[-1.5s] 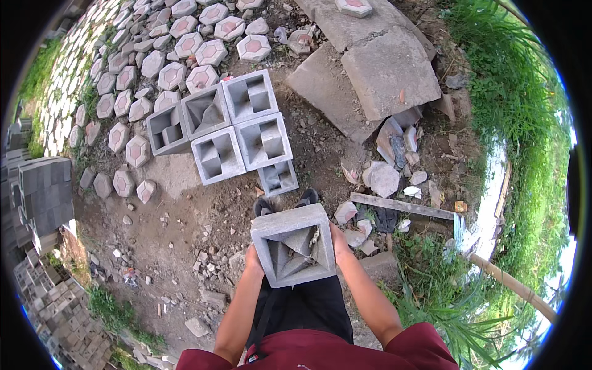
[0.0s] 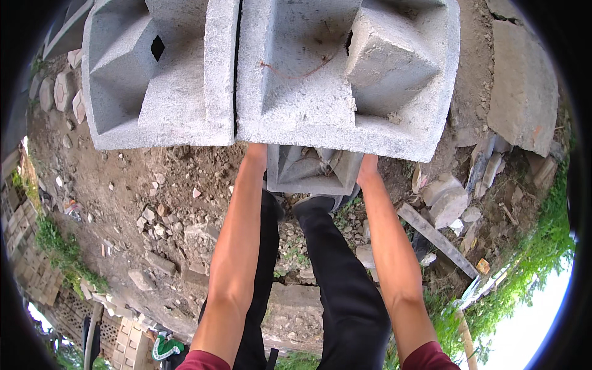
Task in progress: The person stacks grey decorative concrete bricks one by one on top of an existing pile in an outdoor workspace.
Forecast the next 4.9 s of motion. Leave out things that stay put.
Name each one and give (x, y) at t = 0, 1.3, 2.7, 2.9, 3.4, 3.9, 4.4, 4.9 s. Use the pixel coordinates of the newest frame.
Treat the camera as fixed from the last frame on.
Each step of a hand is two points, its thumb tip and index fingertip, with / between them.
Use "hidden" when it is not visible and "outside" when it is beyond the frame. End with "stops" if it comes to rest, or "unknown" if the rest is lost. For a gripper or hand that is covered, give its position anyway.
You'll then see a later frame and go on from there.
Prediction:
grey concrete brick with star pattern: (313, 167) (306, 166) (308, 149) (308, 142) stops
left hand: (262, 117)/(272, 117) (253, 119)/(263, 119) (249, 138)/(262, 138) (244, 195)/(258, 186) unknown

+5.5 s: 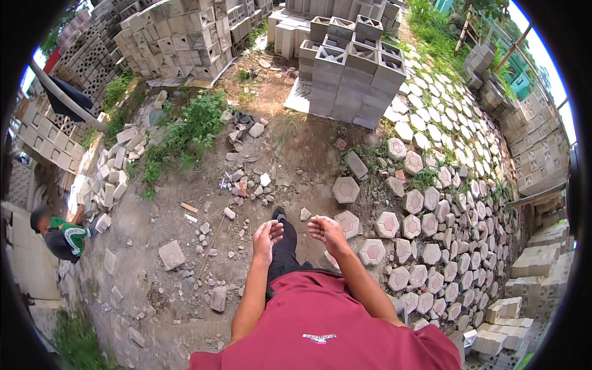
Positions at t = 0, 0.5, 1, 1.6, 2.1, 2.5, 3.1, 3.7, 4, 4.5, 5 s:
grey concrete brick with star pattern: (341, 27) (341, 27) (341, 27) (341, 27) (341, 27) (341, 27) (341, 27) (344, 30) (343, 32) (336, 20) (314, 4)
left hand: (268, 223)/(276, 222) (262, 103)/(269, 105) (278, 65)/(284, 69) (297, 22)/(301, 26) (300, 12)/(303, 16) (301, 7)/(303, 11) (326, 8)/(326, 11) (341, 27)/(341, 28) (343, 29)/(342, 30) (339, 17)/(335, 21) (328, 8)/(325, 12)
right hand: (320, 217)/(313, 220) (312, 106)/(306, 109) (317, 67)/(313, 70) (326, 31)/(321, 34) (327, 25)/(323, 27) (325, 17)/(322, 19) (340, 30)/(336, 32) (343, 31)/(347, 41) (341, 37)/(346, 44) (334, 24)/(339, 31) (311, 5)/(313, 11)

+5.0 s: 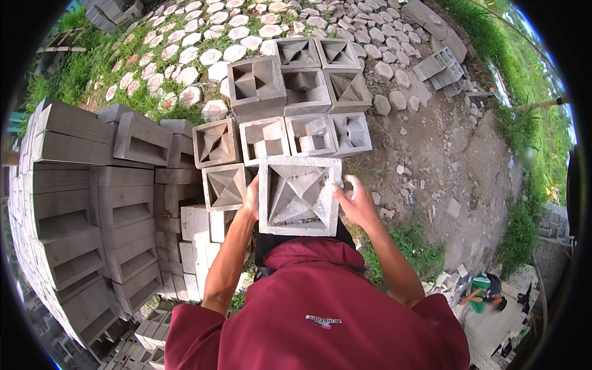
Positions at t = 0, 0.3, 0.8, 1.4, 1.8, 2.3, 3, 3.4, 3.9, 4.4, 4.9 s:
grey concrete brick with star pattern: (299, 196) (331, 206) (408, 205) (449, 188) (470, 161) (479, 149) (489, 126) (496, 116) (498, 101) (495, 95) (488, 89)
left hand: (262, 172)/(283, 172) (307, 178)/(320, 180) (401, 176)/(405, 180) (454, 159)/(453, 168) (475, 134)/(472, 143) (480, 127)/(479, 133) (493, 110)/(493, 115) (496, 100)/(496, 105) (497, 89)/(497, 92) (493, 81)/(493, 84) (484, 78)/(484, 80)
right hand: (336, 190)/(349, 178) (367, 190)/(350, 186) (433, 205)/(423, 202) (464, 202)/(457, 195) (483, 178)/(477, 170) (492, 162)/(488, 156) (500, 138)/(495, 134) (506, 125)/(502, 121) (508, 107)/(505, 104) (504, 97)/(500, 95) (492, 84)/(490, 84)

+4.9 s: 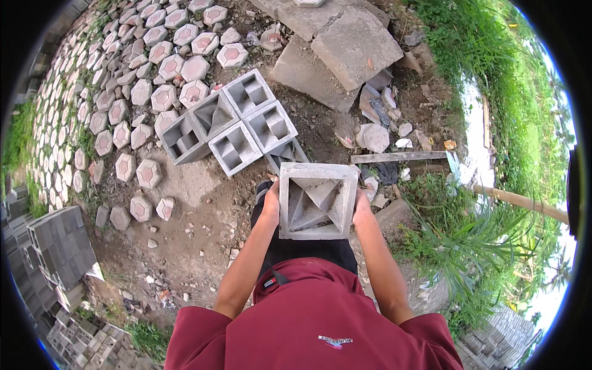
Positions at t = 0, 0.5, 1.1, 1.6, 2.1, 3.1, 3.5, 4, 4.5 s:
grey concrete brick with star pattern: (316, 201) (302, 174) (294, 165) (294, 166) (295, 167) (288, 161) stops
left hand: (278, 177)/(294, 178) (276, 173)/(282, 170) (268, 165)/(273, 162) (269, 166)/(273, 163) (269, 168)/(274, 166) (253, 182)/(258, 178) (264, 257)/(266, 243) (251, 310)/(250, 299) (224, 337)/(220, 328)
right hand: (353, 182)/(340, 182) (313, 151)/(309, 156) (305, 139)/(298, 146) (303, 140)/(298, 146) (305, 140)/(301, 143) (293, 168)/(290, 171) (298, 210)/(297, 220) (242, 270)/(248, 274) (186, 306)/(193, 307)

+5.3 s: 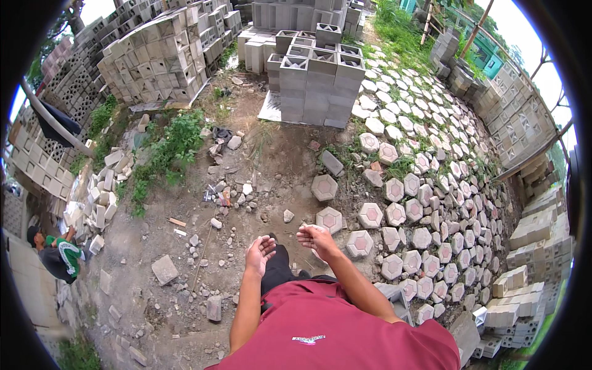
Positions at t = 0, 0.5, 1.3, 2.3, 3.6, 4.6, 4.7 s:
grey concrete brick with block pattern: (294, 65) (294, 65) (294, 65) (294, 65) (288, 67) (274, 60) (272, 61)
left hand: (260, 237)/(269, 237) (244, 129)/(251, 132) (253, 66)/(258, 69) (288, 61)/(285, 68) (280, 57)/(278, 64) (291, 52)/(286, 62) (291, 54)/(285, 64)
right hand: (309, 225)/(303, 230) (285, 131)/(281, 137) (291, 65)/(286, 67) (298, 71)/(299, 79) (290, 77)/(295, 81) (268, 74)/(273, 78) (263, 73)/(270, 78)

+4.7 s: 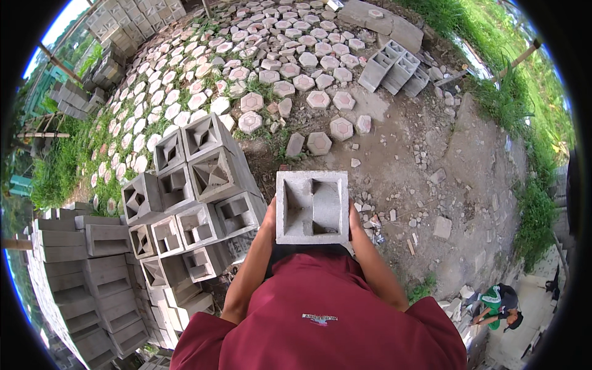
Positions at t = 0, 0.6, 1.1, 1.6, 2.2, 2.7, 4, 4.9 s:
grey concrete brick with block pattern: (313, 207) (375, 185) (400, 125) (434, 107) (458, 95) (464, 71) (427, 73) (422, 77)
left hand: (277, 193)/(293, 195) (355, 159)/(362, 166) (386, 101)/(390, 112) (421, 85)/(424, 95) (445, 79)/(449, 87) (449, 59)/(454, 67) (420, 76)/(419, 77) (412, 80)/(412, 81)
right hand: (350, 194)/(333, 195) (410, 193)/(391, 188) (433, 137)/(417, 133) (456, 118)/(444, 114) (474, 102)/(464, 100) (477, 75)/(469, 76) (424, 66)/(423, 72) (418, 69)/(418, 74)

